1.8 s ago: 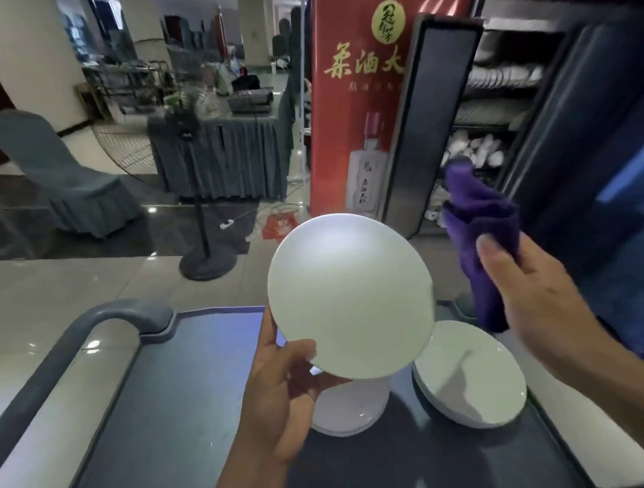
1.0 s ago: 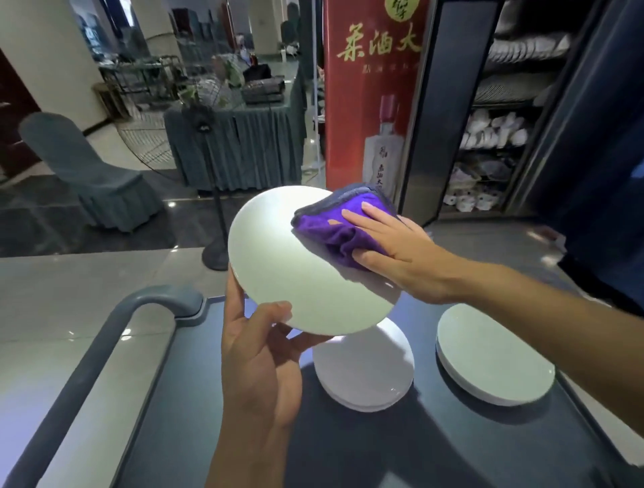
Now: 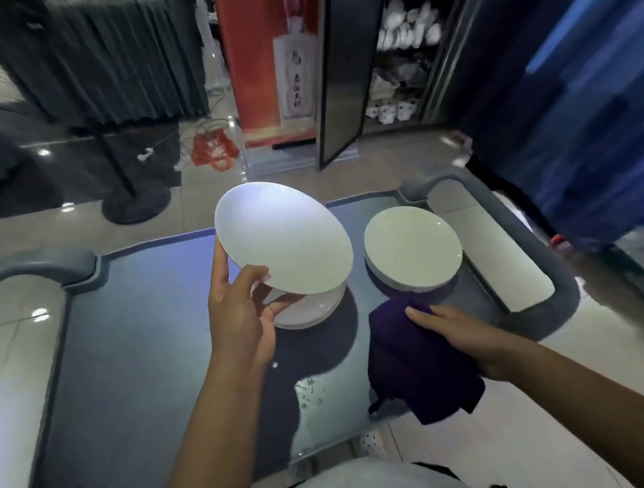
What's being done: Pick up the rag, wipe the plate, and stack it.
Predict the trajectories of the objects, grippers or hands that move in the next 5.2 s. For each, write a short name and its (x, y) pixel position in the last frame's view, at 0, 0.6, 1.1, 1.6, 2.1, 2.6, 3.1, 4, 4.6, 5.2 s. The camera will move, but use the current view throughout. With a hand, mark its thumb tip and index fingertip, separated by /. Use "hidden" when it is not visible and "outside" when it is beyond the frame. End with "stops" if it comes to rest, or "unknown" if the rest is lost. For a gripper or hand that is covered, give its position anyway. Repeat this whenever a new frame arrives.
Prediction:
purple rag: (418, 360) (404, 369) (396, 361) (402, 367) (395, 365) (388, 244) (344, 244) (286, 158) (224, 222) (325, 307)
white plate: (283, 238) (297, 255) (290, 255) (282, 256) (288, 258) (315, 268) (316, 254) (287, 255) (241, 268) (288, 250)
left hand: (267, 270)/(227, 227) (277, 285)/(249, 241) (271, 285)/(244, 243) (262, 287)/(238, 244) (259, 293)/(245, 246) (287, 289)/(273, 248) (270, 235)/(277, 229) (284, 297)/(243, 241) (274, 287)/(238, 224) (278, 265)/(293, 247)
right hand: (403, 309)/(393, 316) (422, 361)/(417, 358) (391, 371)/(401, 368) (414, 347)/(414, 346) (403, 363)/(416, 355) (409, 271)/(387, 241) (361, 268)/(339, 251) (300, 176)/(280, 165) (246, 253)/(210, 245) (354, 326)/(312, 304)

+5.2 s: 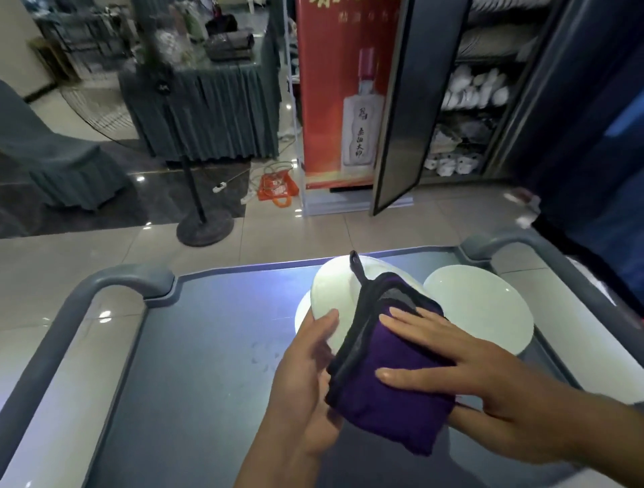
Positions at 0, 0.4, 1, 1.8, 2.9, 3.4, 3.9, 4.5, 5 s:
purple rag: (390, 367) (480, 326) (352, 240) (380, 260) (331, 256) (370, 375) (314, 302) (383, 377) (442, 452)
white plate: (357, 302) (379, 310) (385, 322) (314, 303) (262, 305) (254, 294) (272, 324) (281, 335) (308, 365)
left hand: (348, 317)/(360, 299) (323, 305)/(339, 283) (378, 364)/(366, 285) (286, 344)/(284, 270) (263, 341)/(253, 281) (262, 329)/(248, 277) (264, 326)/(293, 293) (242, 318)/(268, 302) (267, 338)/(285, 329)
right hand: (419, 394)/(380, 363) (482, 337)/(472, 307) (388, 276)/(343, 235) (383, 275)/(369, 267) (331, 291)/(315, 248) (356, 356)/(348, 342) (296, 347)/(292, 295) (389, 422)/(373, 370) outside/(420, 467)

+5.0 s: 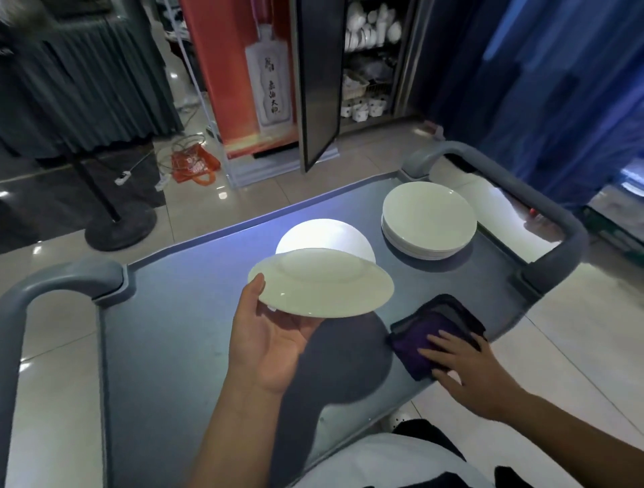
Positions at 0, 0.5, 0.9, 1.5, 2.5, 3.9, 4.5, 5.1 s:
white plate: (321, 283) (346, 295) (400, 273) (450, 218) (437, 210) (431, 210) stops
white plate: (325, 247) (325, 247) (325, 247) (325, 247) (325, 247) (328, 232) (327, 205) (310, 266)
left hand: (272, 274)/(286, 262) (308, 280)/(318, 275) (318, 269)/(305, 251) (410, 240)/(407, 216) (396, 230)/(395, 215) (295, 270)/(285, 230) (299, 245)/(291, 198) (321, 317)/(308, 292)
right hand: (438, 377)/(421, 350) (405, 308)/(385, 290) (449, 251)/(442, 242) (496, 204)/(488, 207) (482, 204)/(475, 198) (372, 244)/(370, 240) (363, 220)/(357, 213) (395, 279)/(382, 262)

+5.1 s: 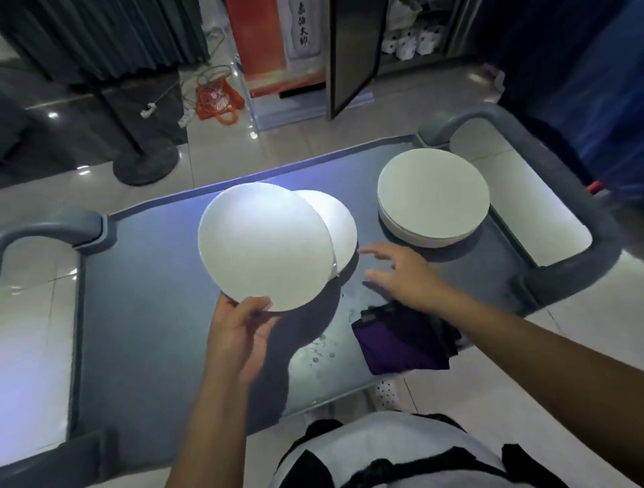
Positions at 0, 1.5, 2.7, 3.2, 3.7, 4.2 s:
purple rag: (404, 340) (415, 345) (248, 216) (311, 247) (399, 118) (265, 54)
white plate: (266, 247) (263, 278) (216, 192) (218, 196) (271, 168) (313, 150)
left hand: (270, 303)/(257, 276) (252, 327)/(234, 294) (195, 228)/(198, 166) (207, 251)/(153, 179) (242, 228)/(199, 140) (296, 196)/(256, 79)
right hand: (362, 271)/(354, 248) (414, 339)/(404, 333) (247, 204)/(194, 181) (324, 256)/(292, 269) (403, 122)/(389, 73) (271, 105)/(243, 30)

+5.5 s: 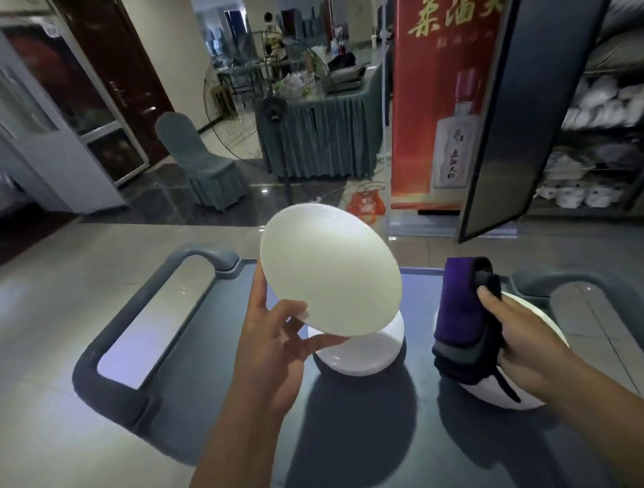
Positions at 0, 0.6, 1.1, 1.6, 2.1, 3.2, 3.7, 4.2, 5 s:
purple rag: (468, 320) (320, 224) (349, 286) (418, 362) (357, 312) (435, 322) (383, 315) (297, 271) (276, 327)
white plate: (330, 270) (347, 280) (297, 277) (308, 279) (320, 290) (343, 330) (339, 322) (273, 280) (280, 295)
left hand: (309, 308)/(284, 245) (320, 316)/(305, 239) (283, 319)/(255, 249) (294, 312)/(259, 254) (312, 326)/(286, 266) (301, 359)/(300, 312) (332, 364)/(336, 314) (287, 335)/(290, 269) (255, 302)/(307, 300)
right hand: (475, 289)/(455, 289) (321, 270)/(293, 217) (367, 320)/(332, 285) (434, 331)/(401, 323) (389, 368)/(339, 317) (415, 325)/(403, 303) (375, 281)/(371, 286) (290, 251)/(283, 251) (289, 397)/(249, 331)

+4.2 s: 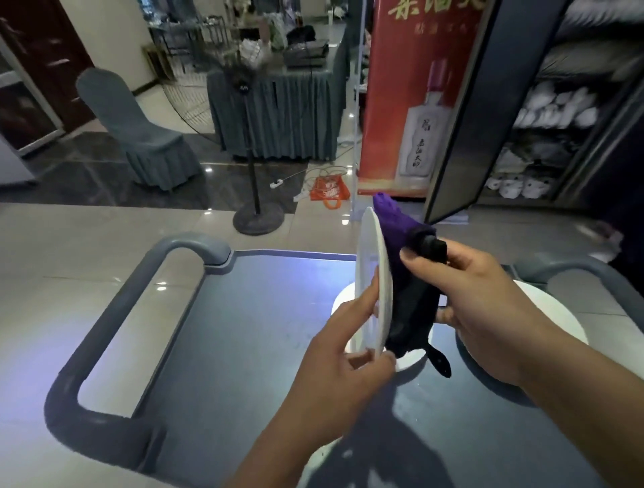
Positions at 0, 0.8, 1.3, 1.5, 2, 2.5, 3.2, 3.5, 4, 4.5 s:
purple rag: (411, 277) (392, 345) (462, 374) (456, 353) (332, 236) (321, 257) (307, 358) (368, 417) (321, 286) (337, 368)
white plate: (372, 287) (370, 303) (346, 326) (309, 327) (295, 343) (245, 337) (285, 310) (269, 304) (278, 312) (267, 319)
left hand: (389, 350)/(392, 273) (358, 316)/(389, 306) (294, 312)/(325, 297) (250, 352)/(292, 313) (250, 395)/(296, 324) (178, 385)/(255, 311) (270, 325)/(290, 291) (259, 334)/(263, 285) (269, 371)/(288, 299) (217, 352)/(272, 290)
right hand: (401, 253)/(386, 252) (424, 427)/(364, 353) (461, 357)/(454, 334) (454, 338)/(441, 317) (351, 287)/(310, 240) (339, 283)/(307, 257) (310, 424)/(278, 354) (376, 391)/(354, 371) (306, 317)/(304, 268) (325, 412)/(325, 363)

